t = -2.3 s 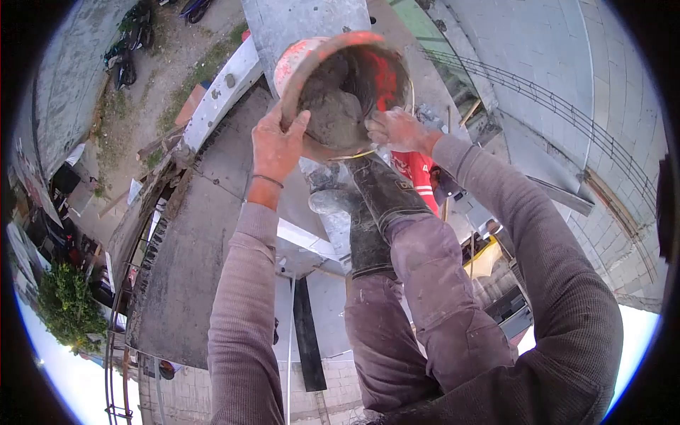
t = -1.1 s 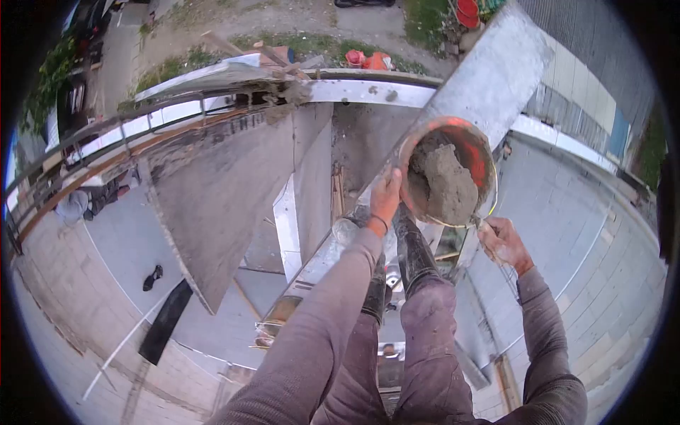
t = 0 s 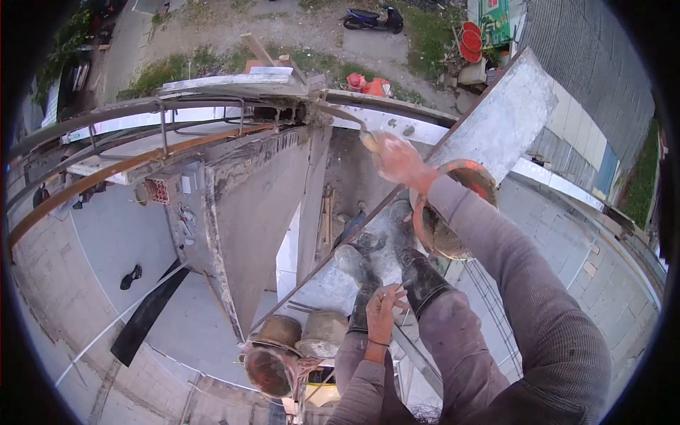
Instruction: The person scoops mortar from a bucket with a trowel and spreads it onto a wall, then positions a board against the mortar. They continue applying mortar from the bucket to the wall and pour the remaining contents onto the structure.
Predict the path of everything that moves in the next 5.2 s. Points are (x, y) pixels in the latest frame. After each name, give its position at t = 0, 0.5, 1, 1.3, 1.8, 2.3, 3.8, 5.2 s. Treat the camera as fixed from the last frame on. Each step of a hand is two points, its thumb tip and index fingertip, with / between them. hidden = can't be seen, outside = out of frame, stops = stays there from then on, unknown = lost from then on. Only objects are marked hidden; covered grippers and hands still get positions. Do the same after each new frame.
orange mortar bucket with yellow handle: (455, 210) (455, 210) (455, 210) (455, 210) (455, 210) (468, 210) (511, 249) (472, 208)
trowel with wooden handle: (346, 117) (355, 130) (340, 118) (359, 115) (336, 118) (484, 227) (480, 244) (470, 233)
left hand: (389, 291)/(398, 289) (386, 283)/(394, 279) (388, 271)/(399, 268) (389, 271)/(402, 268) (386, 273)/(397, 269) (425, 214)/(420, 191) (475, 232)/(495, 217) (424, 214)/(422, 202)
right hand: (375, 154)/(377, 137) (369, 133)/(381, 147) (356, 120)/(367, 133) (376, 135)/(391, 143) (353, 136)/(349, 127) (493, 256)/(494, 261) (467, 262)/(471, 256) (485, 266)/(477, 276)

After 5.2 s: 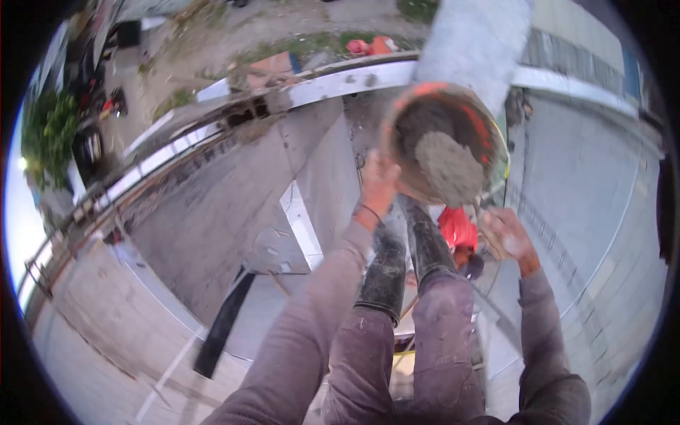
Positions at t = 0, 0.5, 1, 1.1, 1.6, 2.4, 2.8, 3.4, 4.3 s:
orange mortar bucket with yellow handle: (443, 145) (437, 132) (436, 148) (441, 145) (470, 122) (494, 151) (488, 153) (429, 148) (363, 191)
trowel with wooden handle: (457, 176) (245, 123) (455, 150) (478, 164) (450, 110) (495, 150) (445, 152) (422, 172) (323, 158)
left hand: (396, 167)/(390, 154) (401, 181)/(395, 169) (404, 179)/(403, 173) (403, 176)/(400, 174) (423, 135)/(415, 119) (455, 146)/(466, 110) (451, 149)/(470, 112) (380, 175)/(375, 177) (358, 232)/(357, 234)
right hand: (486, 216)/(480, 229) (281, 140)/(283, 137) (478, 207)/(478, 188) (499, 221)/(505, 211) (460, 157)/(465, 143) (492, 173)/(501, 155) (458, 167)/(456, 173) (460, 195)/(459, 207) (344, 153)/(327, 130)

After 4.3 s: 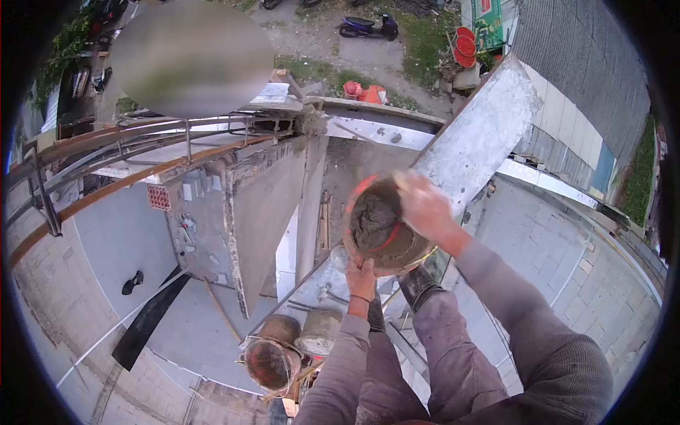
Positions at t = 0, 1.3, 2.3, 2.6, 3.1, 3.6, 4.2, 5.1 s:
orange mortar bucket with yellow handle: (388, 225) (453, 196) (470, 217) (467, 215) (435, 210) (416, 212) (433, 207) (464, 214)
trowel with wooden handle: (389, 193) (446, 208) (442, 210) (438, 211) (435, 222) (316, 132) (478, 221) (451, 228)
left hand: (371, 256)/(369, 257) (424, 202)/(418, 197) (455, 210)/(474, 192) (451, 214)/(452, 204) (404, 226)/(399, 226) (389, 248)/(386, 244) (406, 233)/(395, 232) (438, 222)/(448, 197)
right hand: (406, 195)/(400, 176) (451, 243)/(453, 230) (445, 228)/(444, 228) (443, 229)/(436, 228) (457, 253)/(451, 257) (329, 158)/(328, 154) (490, 267)/(493, 253) (453, 246)/(459, 229)

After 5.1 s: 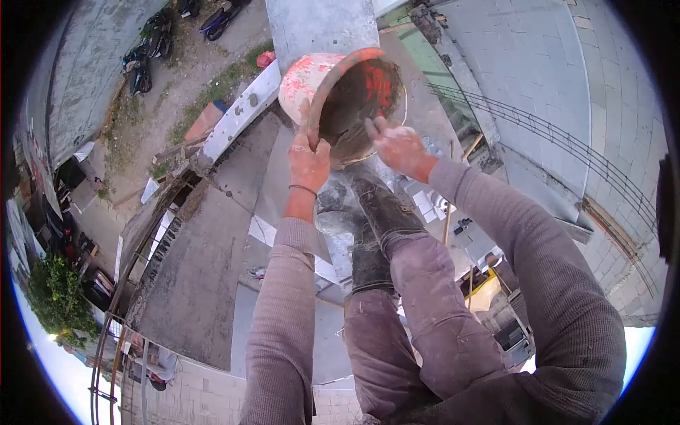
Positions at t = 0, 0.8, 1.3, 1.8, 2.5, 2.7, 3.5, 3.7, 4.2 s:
orange mortar bucket with yellow handle: (345, 104) (345, 89) (346, 72) (354, 84) (359, 85) (364, 85) (331, 100) (319, 125) (288, 213)
trowel with wooden handle: (356, 127) (384, 77) (350, 64) (360, 63) (355, 93) (373, 71) (342, 125) (335, 141) (241, 189)
left hand: (321, 147)/(306, 111) (311, 111)/(303, 106) (308, 87)/(310, 78) (315, 105)/(311, 101) (319, 97)/(315, 90) (334, 98)/(322, 88) (317, 131)/(310, 126) (308, 164)/(299, 158) (295, 257)/(295, 250)
right hand: (381, 140)/(368, 118) (425, 115)/(422, 100) (405, 84)/(399, 69) (391, 102)/(391, 91) (385, 121)/(383, 107) (396, 93)/(398, 79) (351, 128)/(361, 139) (355, 144)/(364, 154) (279, 194)/(293, 199)

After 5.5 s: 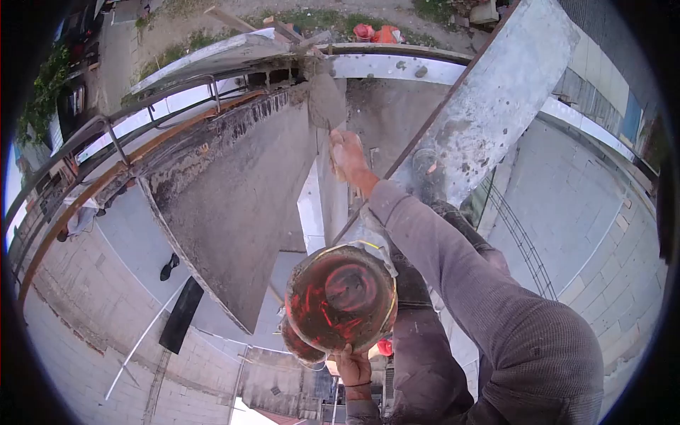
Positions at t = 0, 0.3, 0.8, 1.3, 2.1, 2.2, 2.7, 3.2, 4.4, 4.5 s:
orange mortar bucket with yellow handle: (340, 299) (352, 295) (349, 295) (348, 285) (350, 267) (353, 258) (348, 242) (353, 240) (329, 329) (332, 343)
trowel with wooden handle: (328, 109) (340, 116) (317, 102) (437, 102) (454, 101) (450, 96) (345, 77) (366, 75) (402, 280) (396, 287)
left hand: (350, 346)/(339, 335) (357, 342)/(346, 331) (352, 341)/(344, 329) (349, 335)/(338, 321) (358, 314)/(347, 308) (362, 307)/(351, 301) (351, 288)/(343, 282) (355, 284)/(346, 277) (355, 369)/(349, 359) (357, 382)/(352, 371)
right hand: (333, 133)/(331, 139) (342, 137)/(339, 144) (325, 134)/(321, 149) (408, 150)/(404, 149) (438, 120)/(434, 122) (436, 113)/(437, 118) (348, 111)/(355, 108) (380, 99)/(383, 97) (449, 321)/(442, 306) (439, 323)/(429, 308)

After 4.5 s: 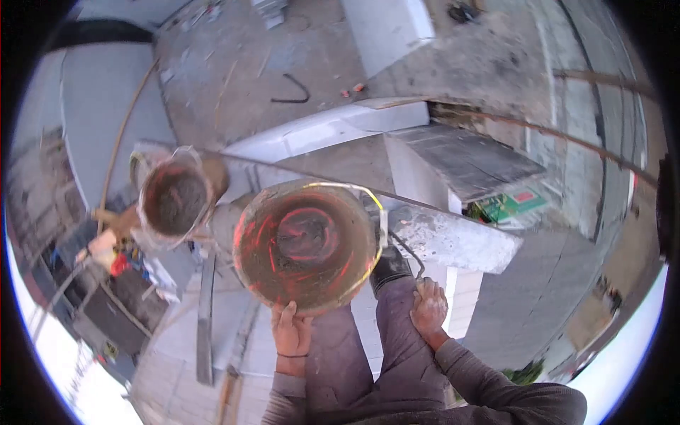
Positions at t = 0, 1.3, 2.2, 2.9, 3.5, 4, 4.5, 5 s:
trowel with wooden handle: (411, 255) (392, 222) (397, 237) (452, 322) (465, 260) (449, 265) (448, 275) (440, 282)
pale pink mortar bucket with white handle: (176, 200) (173, 201) (199, 221) (417, 261) (445, 235) (437, 245) (433, 251) (435, 253)
left hand: (293, 306)/(284, 290) (166, 246)/(164, 245) (168, 262)/(164, 265) (413, 256)/(405, 249) (459, 238)/(458, 237) (454, 252)/(451, 245) (452, 263)/(452, 256) (456, 267)/(459, 258)
right hand: (419, 295)/(425, 281) (413, 261)/(417, 248) (409, 277)/(414, 264) (426, 336)/(424, 336) (451, 269)/(450, 266) (437, 278)/(436, 273) (431, 284)/(432, 282) (428, 290)/(426, 289)

